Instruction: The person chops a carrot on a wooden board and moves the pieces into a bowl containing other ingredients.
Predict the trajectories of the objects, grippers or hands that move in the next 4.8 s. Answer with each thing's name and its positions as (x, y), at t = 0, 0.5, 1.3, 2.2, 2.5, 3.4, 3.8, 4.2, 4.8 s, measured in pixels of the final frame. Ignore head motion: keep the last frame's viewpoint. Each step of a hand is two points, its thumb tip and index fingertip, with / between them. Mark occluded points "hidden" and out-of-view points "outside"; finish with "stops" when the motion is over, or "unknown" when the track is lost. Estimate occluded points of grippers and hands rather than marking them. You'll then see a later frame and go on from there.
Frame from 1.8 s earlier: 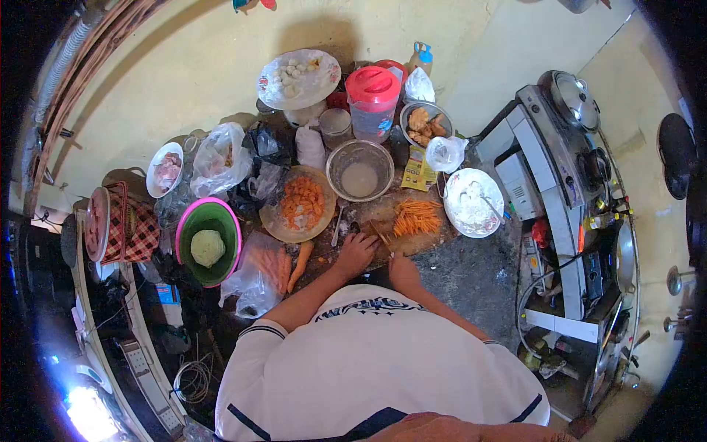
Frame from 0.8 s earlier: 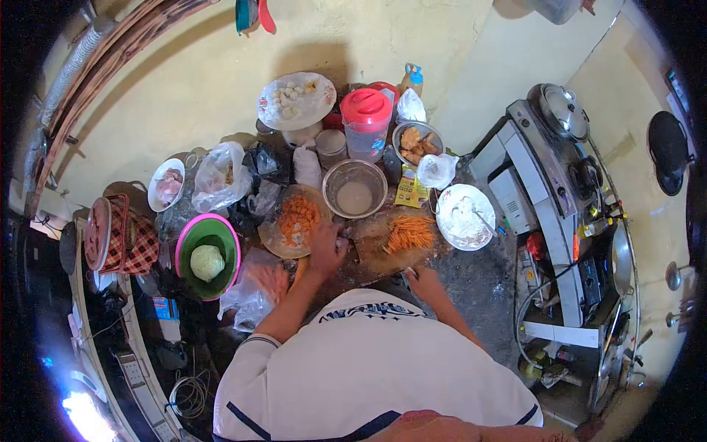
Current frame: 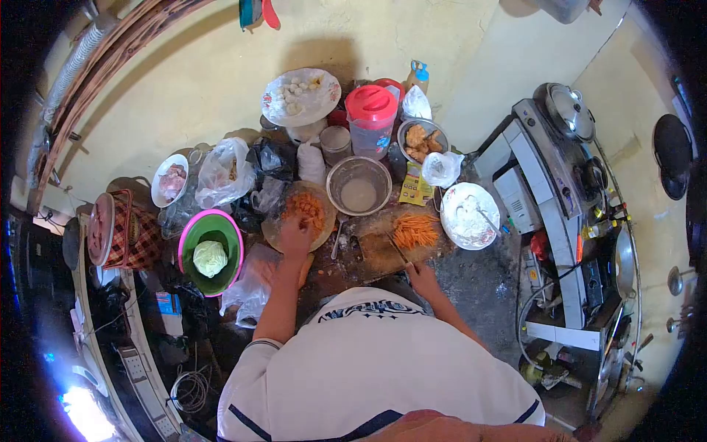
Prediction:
kitchen knife: (401, 254) (396, 258) (396, 257) (390, 256) stops
carrot slice: hidden (282, 226) (379, 248) stops
left hand: (311, 223)/(306, 216) (292, 224)/(289, 219) (371, 251)/(376, 245) (375, 255)/(378, 250) stops
right hand: (408, 264)/(412, 270) (404, 267)/(407, 272) (403, 267)/(407, 273) (397, 266)/(403, 271) stops

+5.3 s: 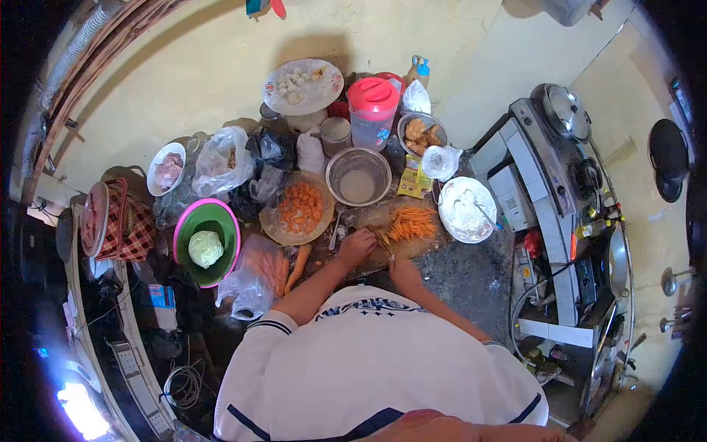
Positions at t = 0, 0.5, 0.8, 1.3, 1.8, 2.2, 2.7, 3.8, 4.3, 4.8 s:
kitchen knife: (387, 246) (385, 247) (382, 246) (397, 238) (406, 254) (397, 242) (401, 244) (403, 245) (391, 248) (386, 246)
left hand: (374, 249)/(374, 242) (374, 247)/(374, 241) (374, 249)/(375, 241) (377, 250)/(382, 240) (362, 236)/(353, 213) (304, 220)/(298, 210) (297, 227)/(297, 223) (317, 219)/(315, 215) (377, 255)/(382, 247) (372, 254)/(381, 245)
right hand: (390, 260)/(396, 261) (388, 259)/(395, 263) (385, 259)/(393, 262) (404, 253)/(410, 253) (408, 256)/(412, 257) (405, 253)/(408, 258) (406, 255)/(411, 258) (409, 256)/(414, 259) (399, 261)/(404, 264) (395, 260)/(400, 262)

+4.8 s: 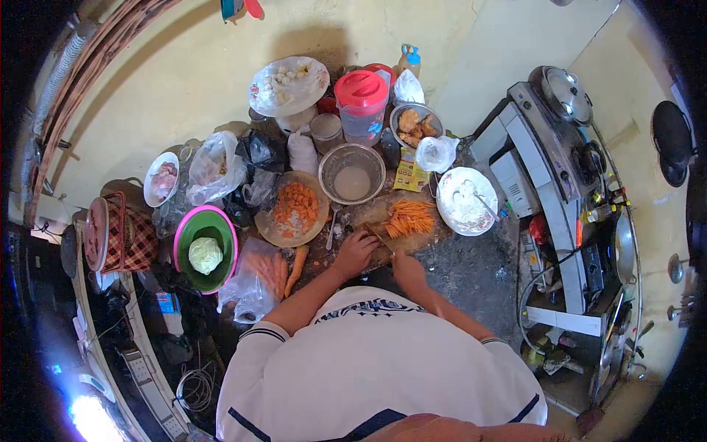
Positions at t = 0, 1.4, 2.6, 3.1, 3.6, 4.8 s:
left hand: (370, 253)/(378, 243) (367, 252)/(372, 243) (367, 251)/(371, 243) (366, 252)/(369, 245) (367, 253)/(371, 246) (310, 215)/(298, 200)

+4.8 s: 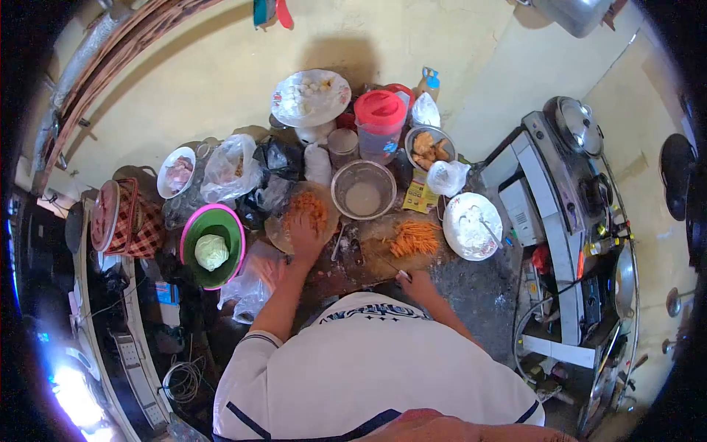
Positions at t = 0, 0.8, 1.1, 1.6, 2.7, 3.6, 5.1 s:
carrot slice: hidden hidden (322, 223) (379, 250) stops
left hand: (319, 225)/(310, 209) (315, 207)/(312, 201) (335, 221)/(333, 218) (373, 260)/(376, 249) stops

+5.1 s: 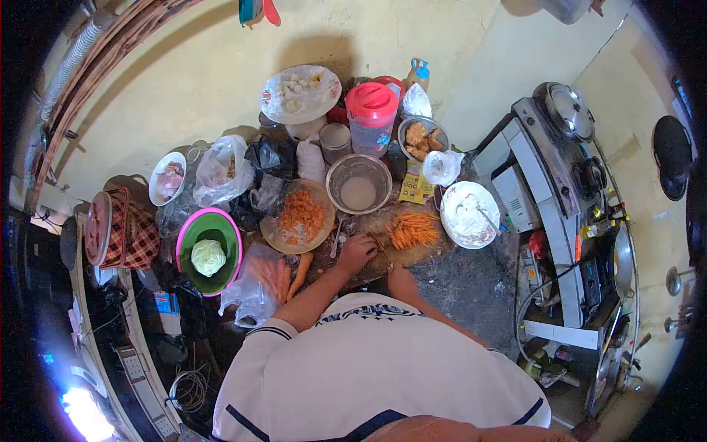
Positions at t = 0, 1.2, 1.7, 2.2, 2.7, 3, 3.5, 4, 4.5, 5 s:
kitchen knife: (386, 253) (392, 249) (409, 269) (436, 261) (444, 236) (442, 246) (427, 241) (385, 259) (391, 254) (390, 255)
left hand: (375, 253)/(374, 246) (375, 262)/(378, 242) (399, 265)/(404, 252) (386, 254)/(384, 228) (416, 252)/(409, 212) (428, 247)/(418, 206) (356, 236)/(354, 223) (311, 210)/(306, 203) (307, 219)/(300, 215) (311, 211)/(304, 200)
right hand: (389, 270)/(397, 270) (401, 267)/(408, 268) (414, 273)/(419, 275) (434, 269)/(438, 274) (447, 247)/(451, 253) (445, 253)/(448, 259) (429, 246)/(434, 250) (391, 262)/(398, 264) (401, 263)/(407, 268) (401, 265)/(404, 269)

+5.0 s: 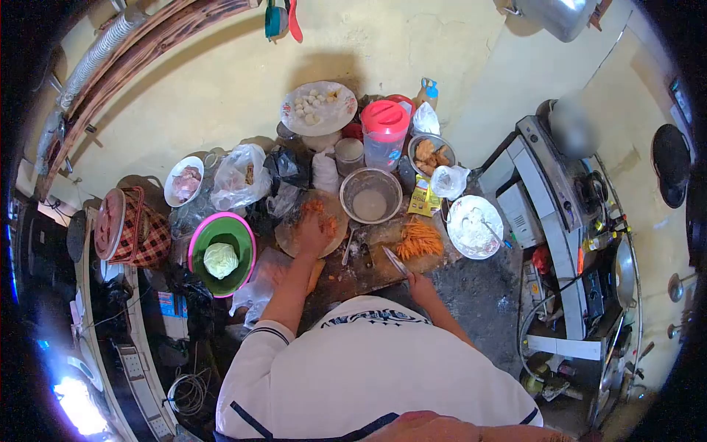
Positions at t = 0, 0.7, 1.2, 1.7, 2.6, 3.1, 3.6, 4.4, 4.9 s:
left hand: (325, 219)/(319, 209) (325, 220)/(324, 215) (384, 277)/(387, 270) stops
right hand: (409, 273)/(412, 278) (409, 274)/(414, 278) (405, 280)/(412, 283) (404, 281)/(411, 284) (398, 283)/(405, 285) stops

